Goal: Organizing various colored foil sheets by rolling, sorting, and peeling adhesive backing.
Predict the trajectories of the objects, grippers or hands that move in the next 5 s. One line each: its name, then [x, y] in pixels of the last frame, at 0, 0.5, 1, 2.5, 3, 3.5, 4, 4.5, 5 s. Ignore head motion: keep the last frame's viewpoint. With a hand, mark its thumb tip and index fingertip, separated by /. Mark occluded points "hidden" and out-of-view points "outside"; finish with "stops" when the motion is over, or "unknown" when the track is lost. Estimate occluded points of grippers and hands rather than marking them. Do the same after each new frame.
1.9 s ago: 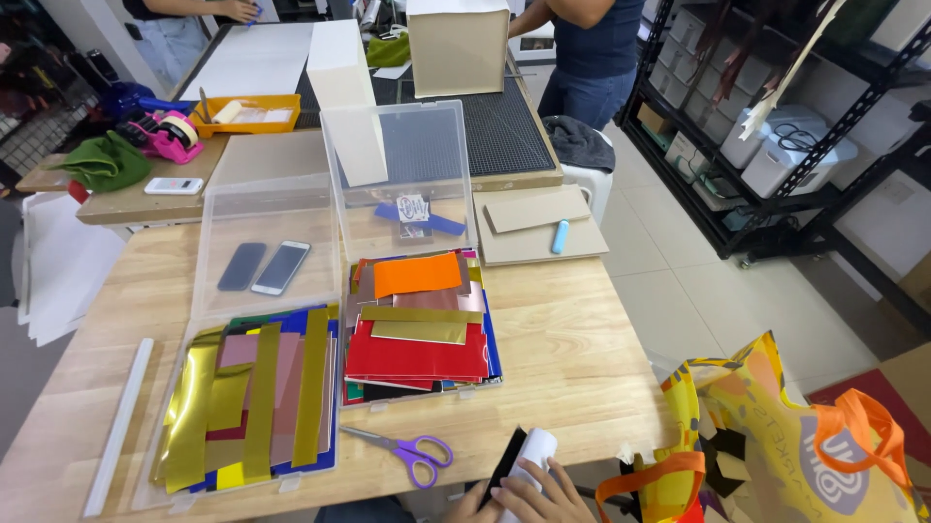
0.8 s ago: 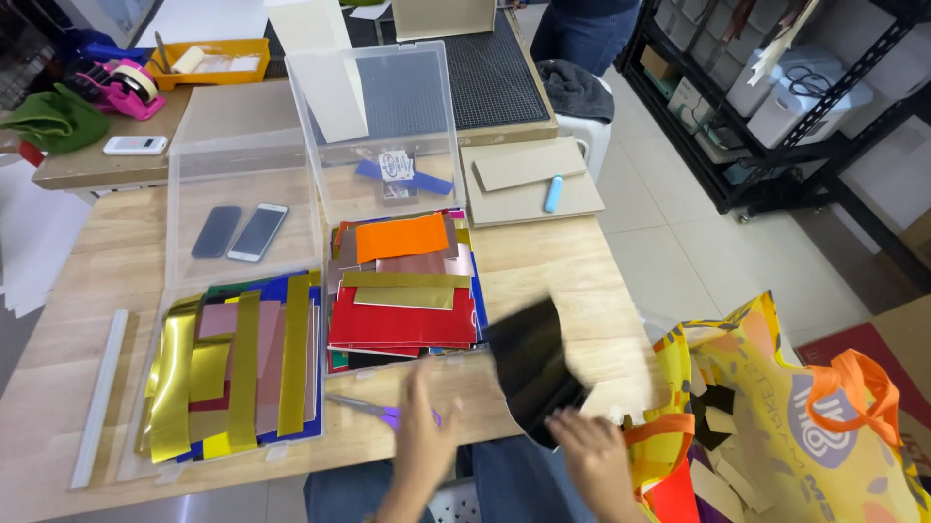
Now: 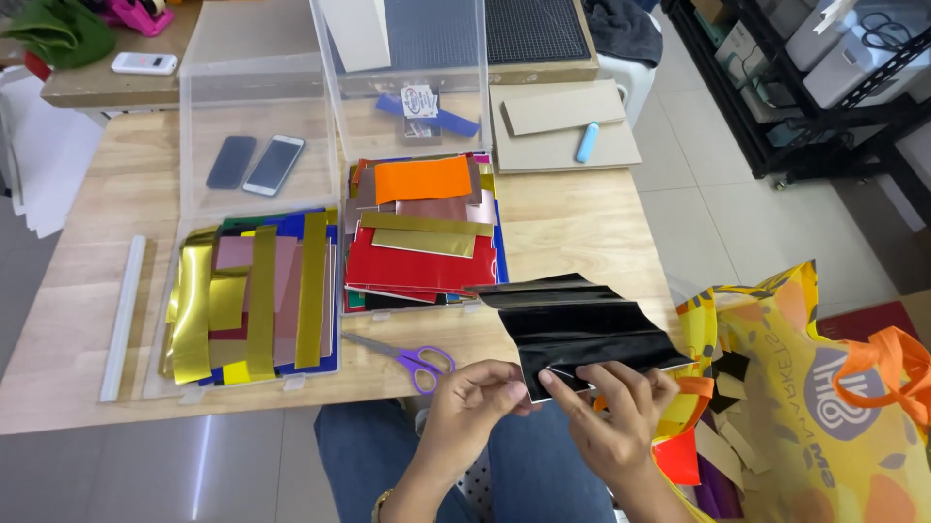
glossy black foil sheet with white backing: [582, 331] [592, 348] [559, 360] [512, 356] [536, 350] [541, 348] [469, 349] [449, 341] [544, 374]
left hand: [524, 384]/[530, 381] [537, 411]/[531, 403] [532, 401]/[527, 396] [527, 392]/[520, 386] [519, 386]/[518, 378] [513, 382]/[513, 377] [507, 384]/[513, 382] [518, 390]/[522, 396] [478, 357]/[480, 362]
right hand: [596, 378]/[544, 373] [567, 385]/[539, 380] [579, 386]/[537, 380] [568, 392]/[532, 378] [578, 390]/[529, 369] [576, 389]/[524, 365] [523, 402]/[518, 370] [537, 390]/[531, 383] [606, 368]/[608, 373]

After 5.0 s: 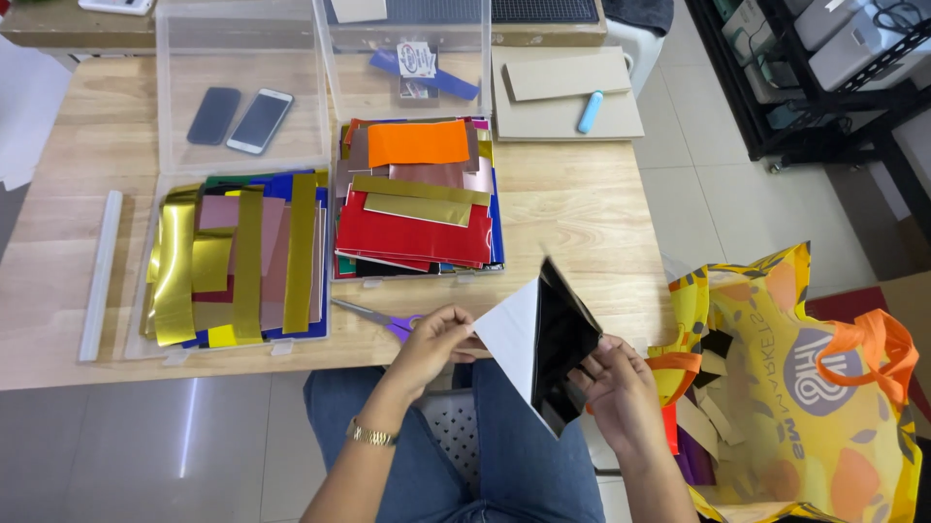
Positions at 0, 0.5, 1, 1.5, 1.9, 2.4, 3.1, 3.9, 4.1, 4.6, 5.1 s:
glossy black foil sheet with white backing: [538, 346] [534, 344] [538, 335] [552, 337] [565, 335] [542, 327] [538, 326] [533, 332] [536, 331] [537, 331] [529, 332]
left hand: [472, 327]/[474, 333] [457, 312]/[453, 315] [464, 287]/[479, 268] [526, 348]/[536, 322] [520, 338]/[542, 321] [518, 296]/[521, 303] [502, 308]/[499, 308] [484, 311]/[480, 313] [487, 312]/[480, 315] [566, 322]/[549, 280] [528, 339]/[513, 291]
right hand: [601, 342]/[602, 346] [616, 368]/[615, 368] [602, 362]/[602, 364] [634, 334]/[631, 333] [662, 314]/[657, 310] [586, 289]/[575, 291] [554, 302]/[554, 283] [523, 317]/[537, 285] [520, 317]/[532, 285] [524, 331]/[526, 295] [523, 324]/[542, 288]

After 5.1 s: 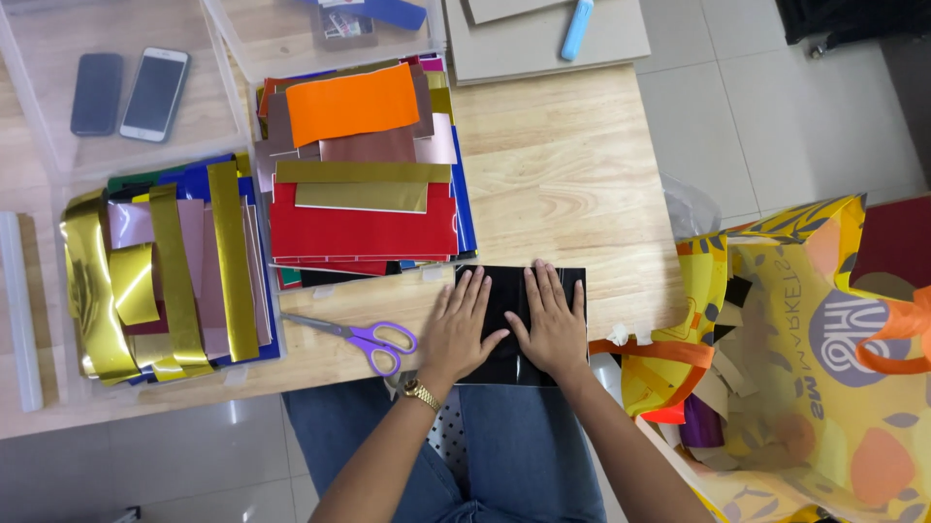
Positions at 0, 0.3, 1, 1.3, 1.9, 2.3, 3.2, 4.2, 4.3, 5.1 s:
glossy black foil sheet with white backing: [512, 324] [514, 314] [516, 317] [519, 315] [518, 301] [515, 299] [467, 330] [469, 337] [469, 338] [459, 347]
left hand: [511, 333]/[490, 278] [506, 348]/[486, 285] [500, 347]/[485, 291] [496, 346]/[490, 305] [513, 363]/[479, 304] [518, 370]/[480, 305] [520, 388]/[520, 346] [528, 391]/[531, 381] [528, 391]/[531, 381] [513, 376]/[520, 367]
right hand: [505, 315]/[525, 270] [511, 299]/[517, 256] [505, 335]/[501, 295] [499, 325]/[500, 287] [489, 315]/[494, 277] [489, 309]/[494, 269] [573, 348]/[572, 346] [535, 384]/[529, 383] [535, 385]/[528, 382] [525, 369]/[518, 370]

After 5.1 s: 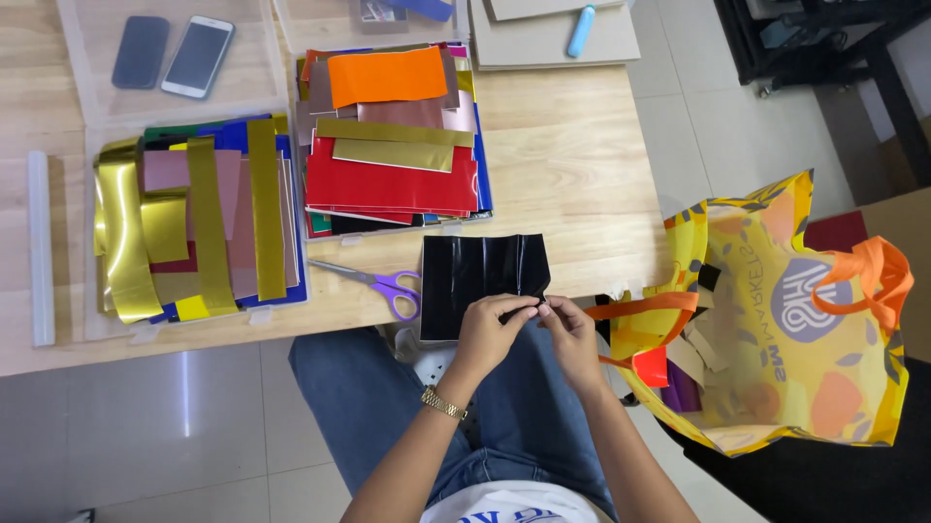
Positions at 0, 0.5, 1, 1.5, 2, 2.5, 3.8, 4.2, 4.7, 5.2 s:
left hand: [533, 306]/[540, 298] [536, 310]/[546, 303] [537, 314]/[546, 309] [537, 314]/[544, 308] [544, 314]/[546, 312] [542, 315]/[545, 315] [552, 312]/[550, 313] [552, 311]/[550, 313] [548, 314]/[546, 321] [539, 310]/[543, 313]
right hand: [541, 304]/[535, 306] [554, 299]/[541, 312] [552, 308]/[544, 320] [548, 310]/[541, 318] [543, 313]/[539, 318] [544, 313]/[539, 324] [544, 305]/[539, 312] [544, 311]/[539, 312] [547, 312]/[545, 314] [550, 305]/[554, 304]

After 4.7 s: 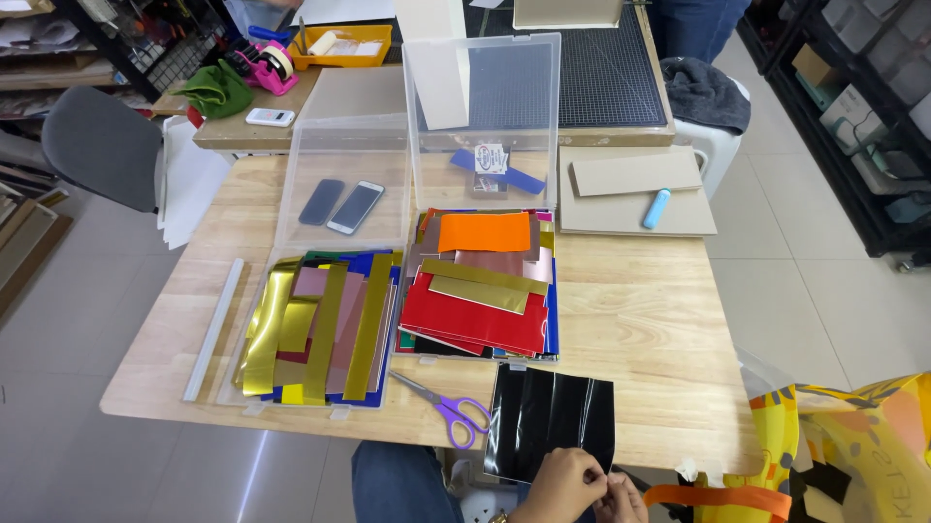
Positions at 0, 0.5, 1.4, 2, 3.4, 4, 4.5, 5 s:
glossy black foil sheet with white backing: [550, 421] [549, 421] [548, 432] [553, 455] [562, 417] [571, 415] stops
left hand: [604, 477]/[600, 485] [595, 470]/[600, 475] [528, 425]/[531, 425] [507, 417]/[513, 415] [562, 450]/[568, 456] [571, 424]/[574, 389] [580, 441]/[572, 384] [588, 448]/[575, 385]
right hand: [610, 476]/[607, 477] [610, 468]/[615, 468] [619, 497]/[606, 484] [620, 511]/[615, 500] [611, 396]/[600, 406] [613, 401]/[619, 407] [622, 404]/[629, 411] [624, 405]/[647, 403]

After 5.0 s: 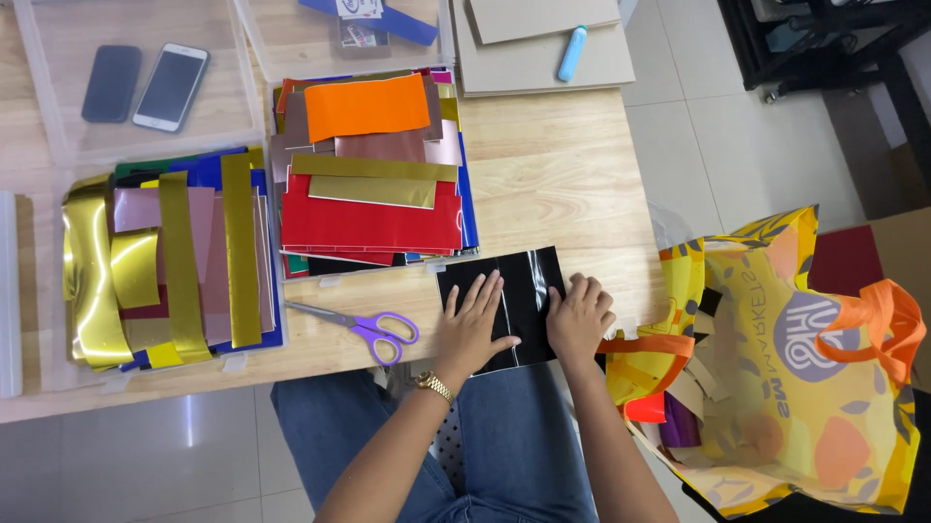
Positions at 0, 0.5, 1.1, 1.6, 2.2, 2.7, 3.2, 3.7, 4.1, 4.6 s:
glossy black foil sheet with white backing: [506, 309] [513, 313] [508, 314] [513, 312] [523, 299] [519, 293] [516, 292] [546, 257] [356, 123] [358, 130]
left hand: [521, 341]/[501, 280] [502, 338]/[487, 277] [522, 338]/[490, 274] [503, 344]/[499, 285] [507, 325]/[505, 275] [519, 350]/[498, 281] [496, 362]/[474, 342] [478, 320]/[477, 306] [301, 170]/[287, 150] [355, 133]/[354, 99]
right hand: [551, 288]/[573, 282] [482, 304]/[490, 272] [523, 262]/[554, 232] [535, 246]/[563, 213] [471, 298]/[473, 261] [554, 260]/[555, 234] [559, 281]/[589, 263] [609, 270]/[616, 279] [419, 140]/[415, 121] [365, 130]/[374, 105]

